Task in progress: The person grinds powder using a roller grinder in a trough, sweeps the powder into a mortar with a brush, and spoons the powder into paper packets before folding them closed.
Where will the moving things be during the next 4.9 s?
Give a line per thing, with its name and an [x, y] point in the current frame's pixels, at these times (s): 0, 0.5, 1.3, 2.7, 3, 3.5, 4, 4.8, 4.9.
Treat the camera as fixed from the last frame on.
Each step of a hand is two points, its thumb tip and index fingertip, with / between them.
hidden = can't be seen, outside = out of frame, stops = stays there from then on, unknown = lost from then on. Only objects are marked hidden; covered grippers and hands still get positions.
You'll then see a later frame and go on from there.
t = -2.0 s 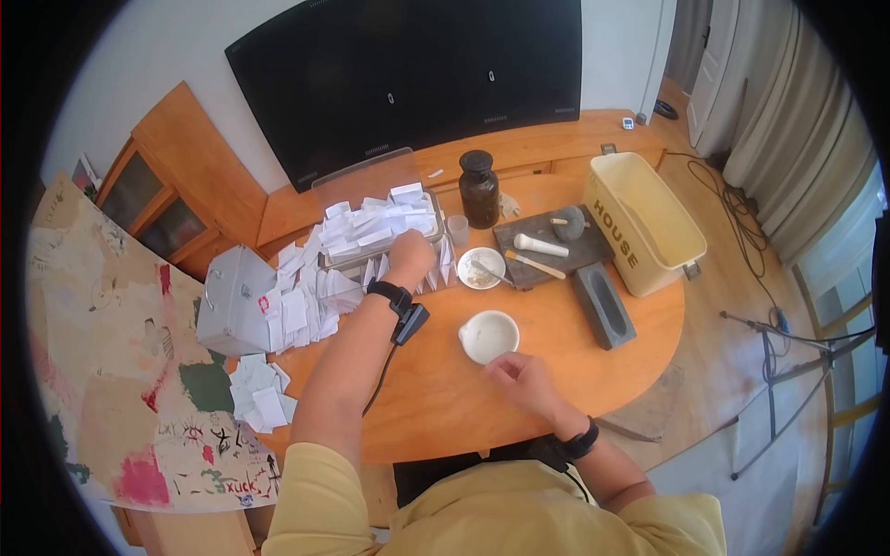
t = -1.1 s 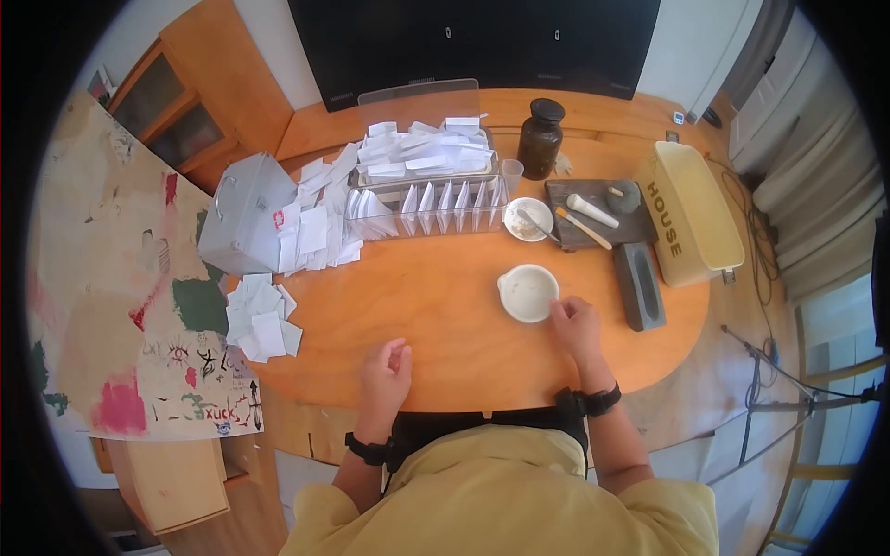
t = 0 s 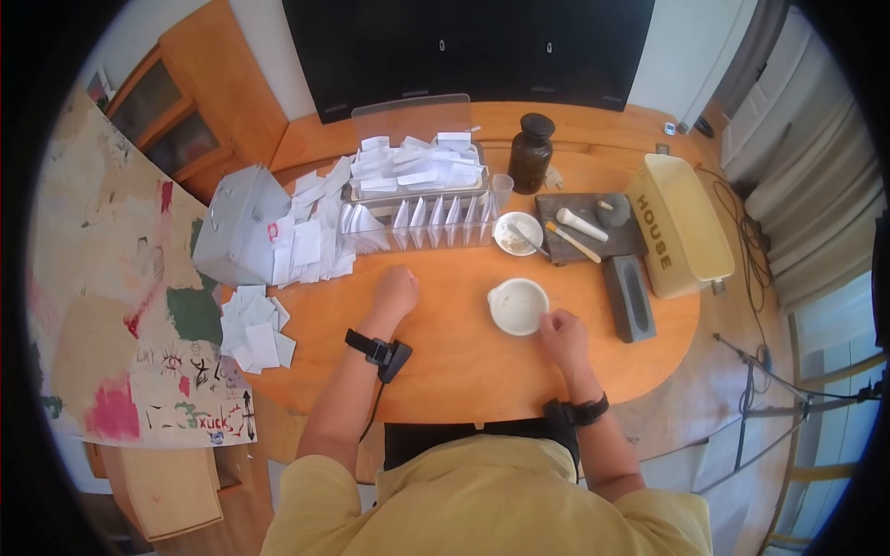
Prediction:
white ceramic mortar: [519, 306] [504, 301] [486, 291] stops
white paper packet: hidden hidden hidden hidden hidden [407, 215] [408, 201] [499, 312] [506, 314]
left hand: [414, 279]/[409, 282] [412, 329]/[406, 327] [439, 356]/[436, 354] [420, 335]/[415, 344] [404, 238]/[398, 237] [413, 211]/[409, 214] [393, 189]/[389, 194] [476, 300]/[474, 304] [485, 309]/[477, 304]
right hand: [542, 315]/[547, 329] [529, 309]/[534, 323] [513, 329]/[523, 344] [546, 358]/[552, 367] [548, 359]/[554, 367] [546, 360]/[552, 368] [546, 359]/[554, 370] [516, 318]/[511, 333] [520, 318]/[515, 333]

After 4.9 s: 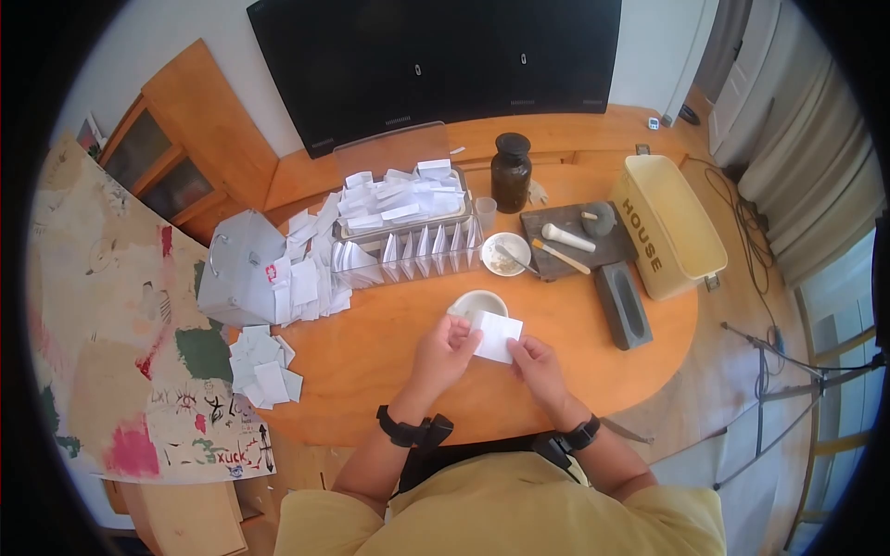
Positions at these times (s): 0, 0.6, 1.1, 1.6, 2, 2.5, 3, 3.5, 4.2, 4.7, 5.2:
white paper packet: [496, 336] [490, 347] [493, 367] [491, 376] [492, 372] [496, 371] [502, 316] [483, 316] [491, 316] [506, 316] [417, 336]
left hand: [476, 333]/[469, 329] [471, 344]/[474, 339] [484, 365]/[484, 358] [478, 374]/[478, 372] [478, 369]/[476, 369] [477, 366]/[473, 362] [436, 369]/[432, 371] [423, 374]/[420, 377] [428, 374]/[425, 378] [475, 362]/[472, 358] [401, 354]/[406, 358]
right hand: [510, 340]/[507, 354] [515, 348]/[509, 358] [495, 393]/[504, 339] [493, 397]/[503, 361] [496, 390]/[503, 354] [496, 394]/[505, 354] [519, 328]/[513, 302] [504, 312]/[498, 303] [514, 319]/[502, 301] [491, 344]/[518, 315] [427, 380]/[455, 327]

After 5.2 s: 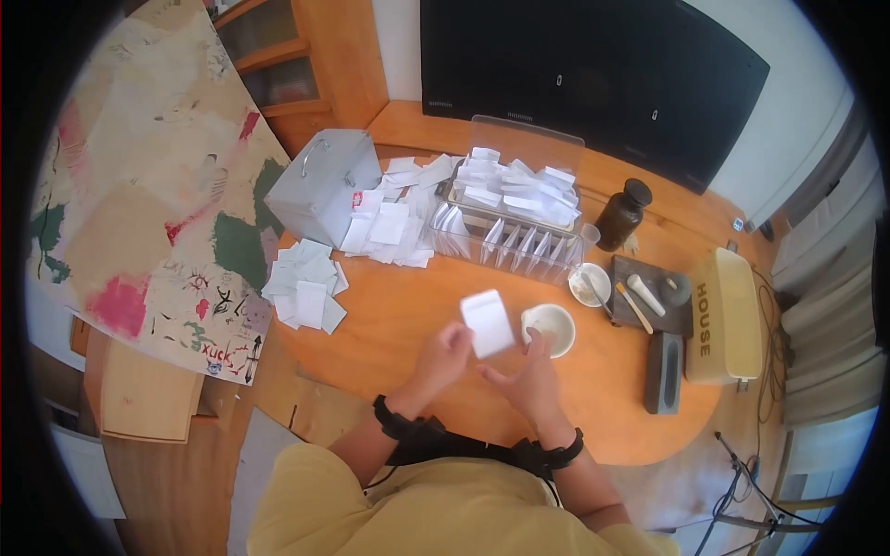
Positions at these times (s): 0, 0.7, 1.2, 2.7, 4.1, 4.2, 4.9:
white paper packet: [487, 322] [384, 217] [384, 217] [384, 217] [384, 217] [384, 217] hidden
white paper packet: hidden hidden [497, 217] [545, 361] [576, 326] [574, 331] [378, 223]
left hand: [468, 333]/[468, 339] [472, 225]/[471, 226] [491, 206]/[484, 211] [541, 355]/[539, 348] [535, 361]/[530, 358] [548, 359]/[543, 349] [366, 227]/[358, 230]
right hand: [485, 368]/[531, 330] [539, 387]/[570, 358] [548, 390]/[577, 365] [546, 379]/[571, 354] [572, 350]/[602, 325] [559, 354]/[595, 336] [535, 386]/[577, 357]

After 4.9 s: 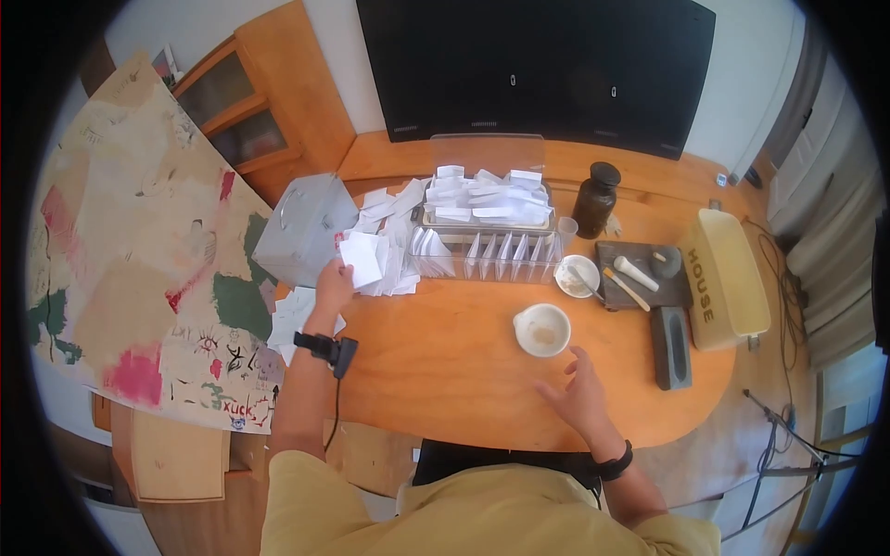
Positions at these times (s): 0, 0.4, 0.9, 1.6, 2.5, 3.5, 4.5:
white paper packet: hidden hidden hidden [451, 216] [541, 334] [550, 327] [572, 318]
left hand: [350, 265]/[344, 269] [454, 244]/[449, 243] [466, 244]/[464, 247] [465, 214]/[459, 215] [534, 333]/[535, 307] [493, 349]/[491, 348] [520, 361]/[519, 357]
right hand: [537, 387]/[575, 350] [549, 387]/[583, 352] [557, 395]/[585, 366] [549, 386]/[575, 356] [535, 359]/[563, 319] [571, 331]/[567, 322] [565, 346]/[596, 318]

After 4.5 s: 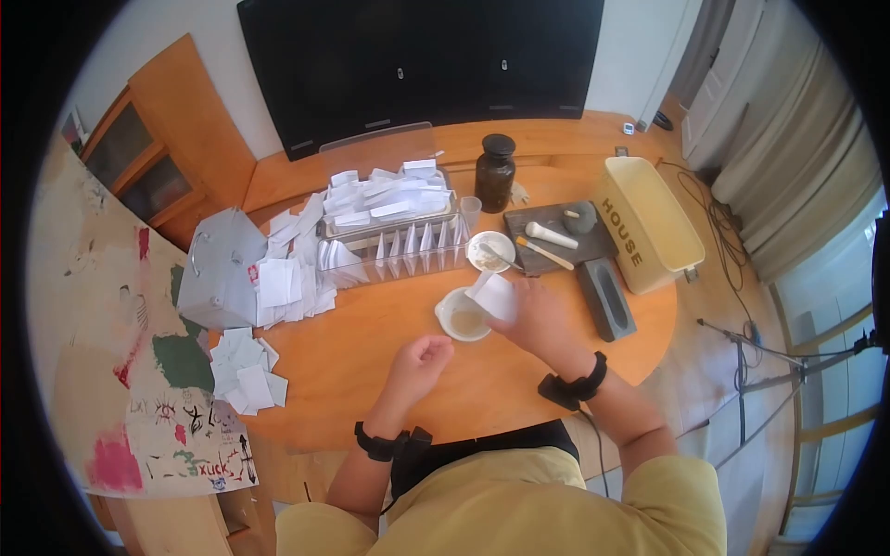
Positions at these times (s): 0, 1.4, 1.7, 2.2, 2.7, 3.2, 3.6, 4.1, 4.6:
white paper packet: [492, 295] [274, 281] stops
white paper packet: [381, 254] [381, 254] [376, 245] [455, 293] [475, 313] [475, 323] [479, 326] [500, 315] [472, 311]
left hand: [450, 350]/[449, 346] [378, 247]/[373, 248] [369, 241]/[362, 244] [440, 286]/[431, 293] [474, 311]/[463, 290] [461, 319]/[455, 319] [464, 323]/[460, 325] [436, 313]/[435, 316] [429, 329]/[430, 331]
right hand: [492, 324]/[517, 289] [486, 369]/[499, 343] [491, 378]/[501, 357] [457, 332]/[486, 271] [475, 336]/[492, 299] [474, 350]/[492, 309] [483, 355]/[496, 310] [514, 331]/[513, 303] [492, 307]/[487, 299]

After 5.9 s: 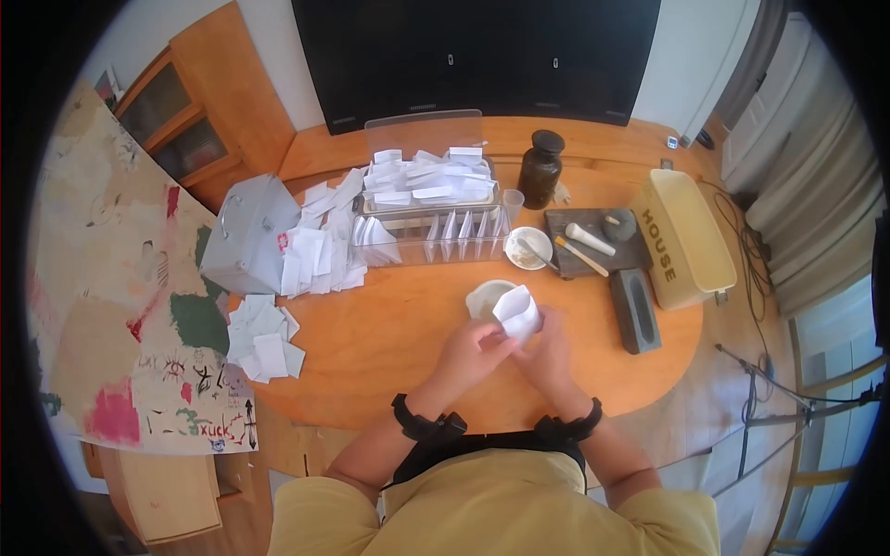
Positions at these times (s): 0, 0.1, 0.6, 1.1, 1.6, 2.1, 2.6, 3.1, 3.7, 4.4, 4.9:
white paper packet: [517, 313] [509, 316] [334, 278] [305, 250] stops
white paper packet: hidden hidden hidden hidden hidden [428, 230] [469, 230] [516, 307] [515, 320] [502, 302] [504, 303]
left hand: [512, 342]/[505, 331] [506, 343]/[498, 334] [316, 284]/[315, 294] [314, 271]/[294, 271] [425, 221]/[421, 220] [425, 226]/[422, 229] [453, 221]/[448, 222] [514, 302]/[504, 296] [499, 306]/[491, 303] [454, 319]/[449, 321] [454, 321]/[450, 323]
right hand: [505, 341]/[536, 310] [497, 342]/[531, 311] [487, 360]/[518, 316] [517, 372]/[541, 335] [517, 367]/[541, 334] [523, 370]/[545, 339] [503, 333]/[536, 287] [510, 334]/[531, 294] [515, 341]/[531, 305] [519, 303]/[517, 292] [517, 303]/[516, 291]

